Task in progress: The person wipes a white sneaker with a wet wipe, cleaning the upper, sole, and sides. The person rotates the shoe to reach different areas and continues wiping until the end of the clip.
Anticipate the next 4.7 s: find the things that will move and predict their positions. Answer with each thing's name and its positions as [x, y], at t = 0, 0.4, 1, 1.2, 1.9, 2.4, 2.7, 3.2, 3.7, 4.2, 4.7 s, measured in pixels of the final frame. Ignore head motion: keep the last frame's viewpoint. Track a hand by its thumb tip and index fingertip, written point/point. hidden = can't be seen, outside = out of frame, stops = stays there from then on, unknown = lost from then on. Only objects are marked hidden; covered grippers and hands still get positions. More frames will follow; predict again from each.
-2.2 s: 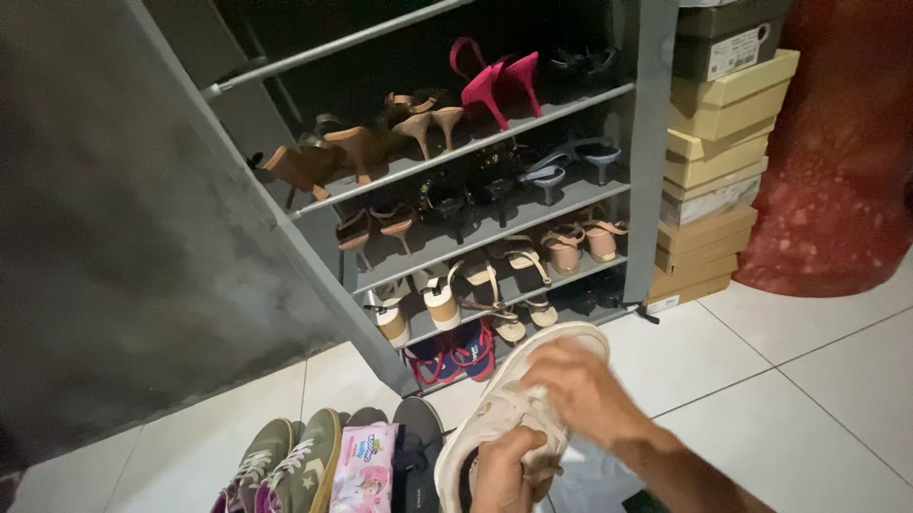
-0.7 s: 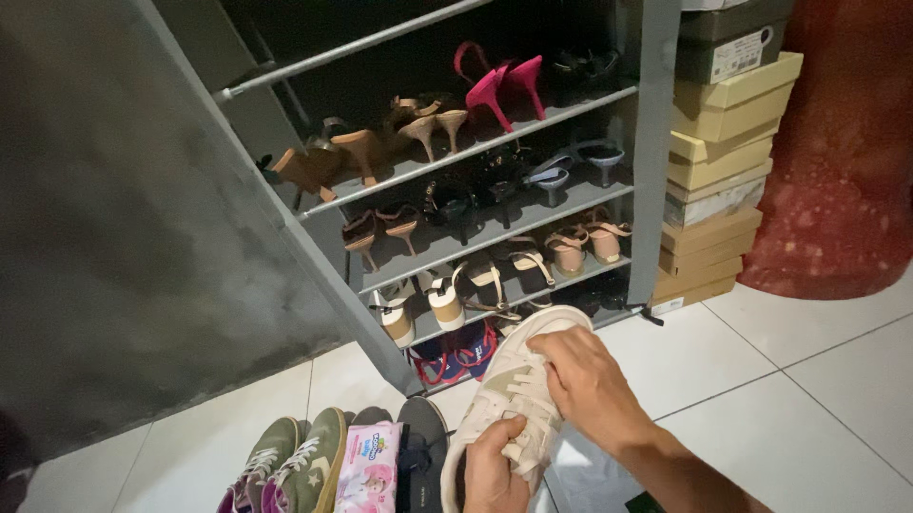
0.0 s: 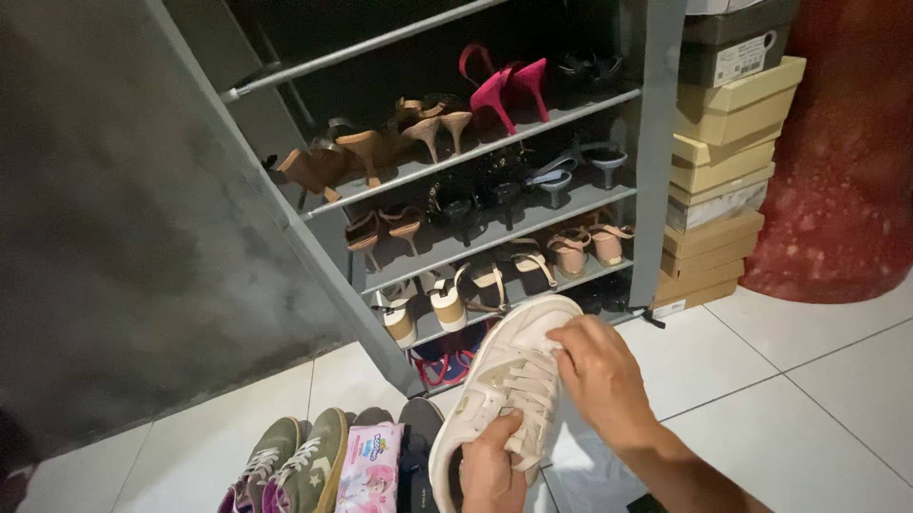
white sneaker: [506, 392] [495, 403] [515, 396] [499, 402] [517, 407] [524, 394] [495, 380] [513, 374] [478, 372] [538, 394] [495, 382]
white wet wipe: hidden hidden hidden hidden hidden hidden [537, 378] [538, 339] [482, 415] [556, 326] [511, 389]
left hand: [516, 417]/[506, 387] [517, 421]/[509, 388] [524, 417]/[519, 390] [518, 418]/[514, 393] [536, 421]/[532, 386] [514, 415]/[519, 386] [479, 404]/[488, 378] [488, 401]/[505, 377] [449, 397]/[470, 372] [503, 408]/[532, 381] [470, 397]/[490, 371]
right hand: [557, 351]/[553, 336] [558, 381]/[539, 367] [557, 358]/[547, 342] [559, 377]/[544, 366] [565, 354]/[544, 343] [571, 365]/[555, 346] [555, 386]/[539, 375] [553, 369]/[534, 340] [518, 438]/[496, 416] [574, 332]/[562, 314] [523, 398]/[518, 388]

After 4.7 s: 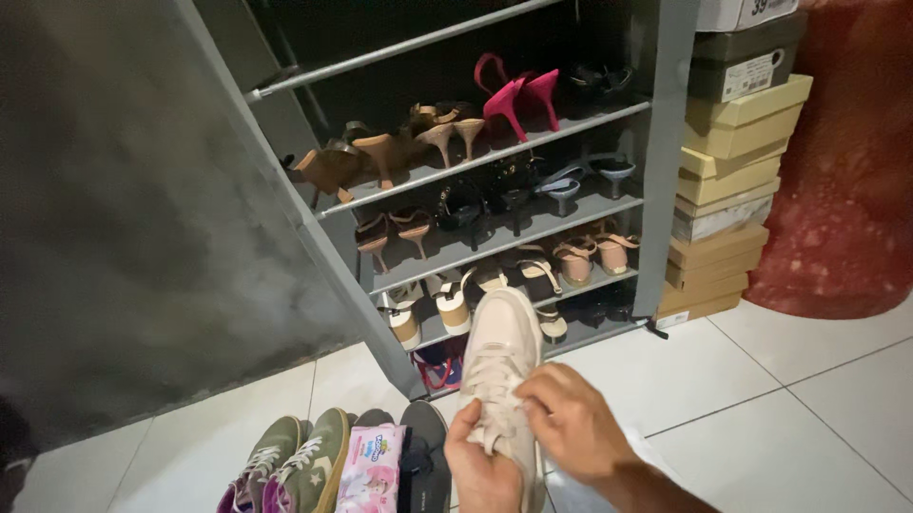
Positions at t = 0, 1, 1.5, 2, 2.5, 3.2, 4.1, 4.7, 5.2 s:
white sneaker: [499, 389] [501, 386] [505, 394] [480, 384] [498, 388] [509, 378] [495, 397] [532, 432] [496, 419]
white wet wipe: [516, 395] [515, 383] [527, 358] [493, 417] [524, 373] [547, 359] [533, 372] [521, 381] hidden
left hand: [475, 403]/[495, 378] [469, 392]/[492, 365] [463, 401]/[487, 375] [441, 397]/[461, 369] [457, 395]/[477, 368] [517, 396]/[513, 374] [448, 399]/[494, 384] [479, 404]/[517, 397] [464, 416]/[490, 407]
right hand: [528, 404]/[524, 394] [529, 384]/[516, 373] [541, 363]/[529, 349] [515, 417]/[501, 407] [528, 373]/[521, 365] [550, 353]/[546, 351] [499, 451]/[491, 446] [540, 381]/[529, 373] [505, 473]/[497, 472]

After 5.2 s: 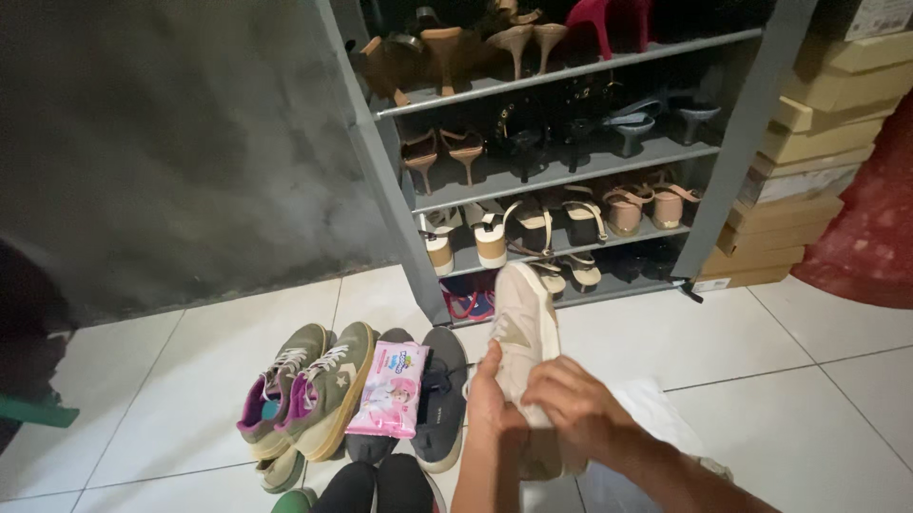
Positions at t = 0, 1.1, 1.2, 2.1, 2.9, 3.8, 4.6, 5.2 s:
white sneaker: [526, 352] [555, 391] [563, 383] [502, 375] [513, 379] [499, 367] [542, 360] [513, 356]
white wet wipe: hidden hidden hidden hidden [542, 392] [521, 392] [540, 328] [530, 348]
left hand: [494, 344]/[521, 340] [523, 359]/[548, 358] [536, 373]/[564, 367] [471, 367]/[503, 367] [475, 363]/[504, 359] [464, 361]/[491, 352] [496, 339]/[531, 323] [483, 339]/[501, 326]
right hand: [537, 401]/[530, 399] [549, 366]/[535, 369] [572, 339]/[558, 335] [538, 414]/[530, 409] [549, 385]/[542, 388] [537, 393]/[526, 384] [559, 341]/[544, 324] [552, 356]/[534, 347]

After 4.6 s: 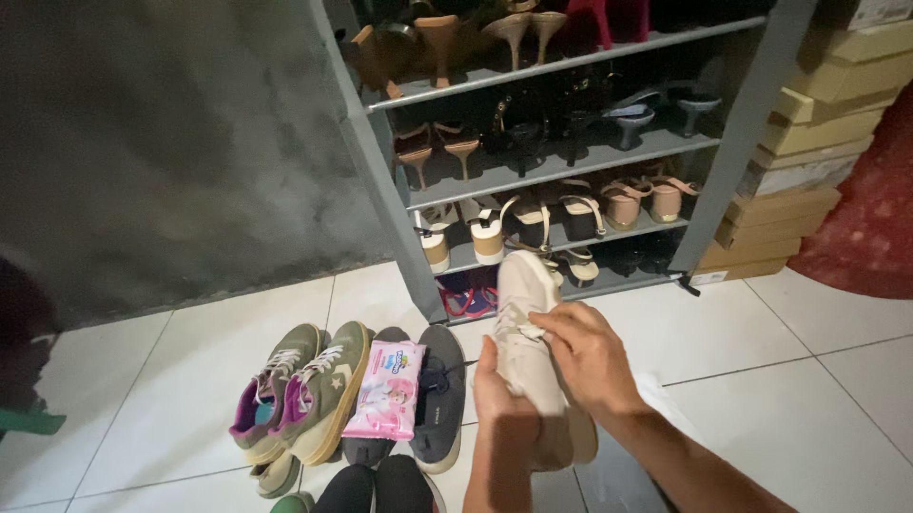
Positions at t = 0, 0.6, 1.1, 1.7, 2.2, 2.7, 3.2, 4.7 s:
white sneaker: [534, 359] [503, 356] [493, 345] [501, 334] [508, 348] [519, 340] [540, 353] [531, 352]
white wet wipe: [532, 328] [522, 349] [528, 414] [538, 404] [558, 372] [576, 361] [589, 338] hidden
left hand: [485, 339]/[521, 321] [472, 339]/[491, 325] [466, 335]/[483, 321] [473, 332]/[495, 317] [467, 336]/[488, 319] [522, 351]/[497, 314] [523, 342]/[531, 346] [526, 334]/[533, 343]
right hand: [552, 341]/[536, 324] [544, 357]/[526, 347] [551, 411]/[542, 417] [553, 391]/[548, 394] [566, 365]/[554, 360] [569, 365]/[553, 339] [577, 350]/[577, 324] [574, 372]/[551, 357]

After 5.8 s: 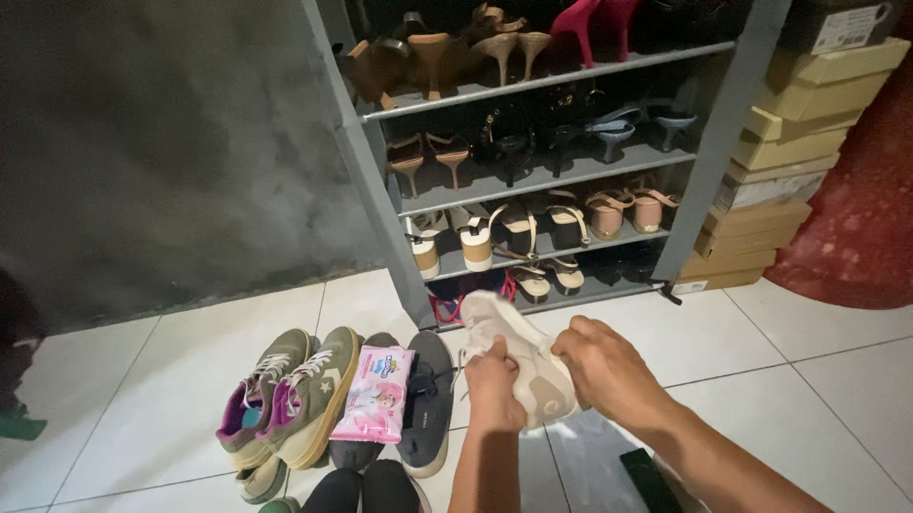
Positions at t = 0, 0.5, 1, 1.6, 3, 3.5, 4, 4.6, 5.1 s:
white sneaker: [524, 358] [513, 372] [513, 370] [504, 356] [520, 351] [496, 377] [526, 378] [512, 363] [520, 356]
white wet wipe: [551, 348] [569, 367] [555, 366] hidden [574, 364] [559, 353] [520, 338] [543, 339] [543, 316]
left hand: [499, 337]/[505, 350] [471, 363]/[494, 353] [476, 362]/[493, 350] [486, 349]/[504, 342] [487, 359]/[509, 372] [443, 369]/[488, 381] [486, 357]/[501, 393] [463, 350]/[495, 376] [473, 347]/[495, 370]
right hand: [567, 363]/[559, 354] [583, 357]/[572, 357] [564, 361]/[562, 357] [549, 378]/[530, 364] [553, 372]/[553, 348] [564, 365]/[553, 330] [529, 345]/[523, 331] [551, 348]/[549, 326] [551, 334]/[548, 326]

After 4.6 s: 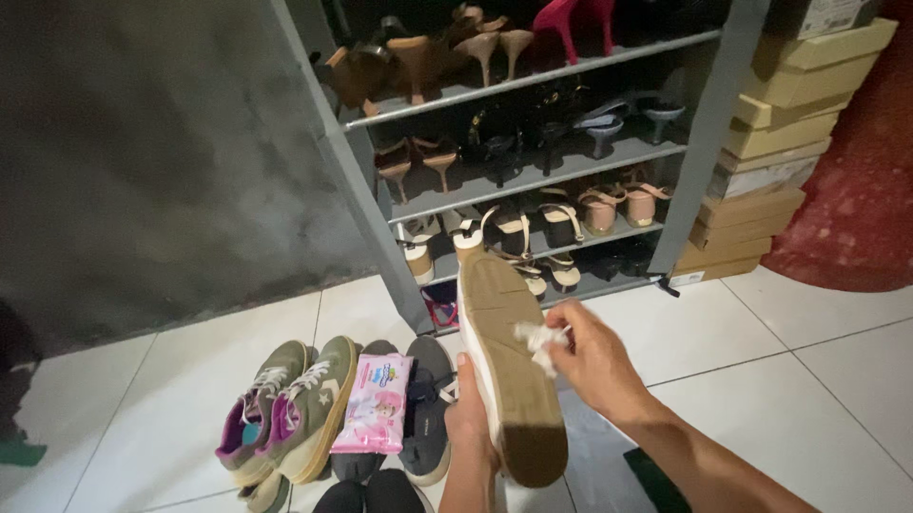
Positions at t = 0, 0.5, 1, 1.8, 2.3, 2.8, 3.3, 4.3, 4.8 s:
white sneaker: [511, 368] [519, 360] [494, 353] [518, 355] [503, 351] [527, 367] [525, 362] [498, 348] [505, 334]
white wet wipe: [541, 343] [539, 320] [519, 347] [540, 346] [526, 376] [524, 362] [536, 336] [529, 369] [516, 384]
left hand: [460, 357]/[495, 382] [470, 354]/[495, 374] [444, 352]/[487, 363] [466, 352]/[509, 363] [456, 351]/[496, 366] [484, 353]/[525, 376] [478, 349]/[506, 378] [454, 349]/[492, 370] [460, 343]/[498, 353]
right hand: [548, 352]/[546, 330] [548, 339]/[544, 331] [531, 364]/[527, 347] [545, 341]/[553, 331] [541, 379]/[529, 375] [535, 360]/[532, 349] [544, 347]/[538, 337] [539, 370]/[529, 367] [529, 393]/[516, 374]

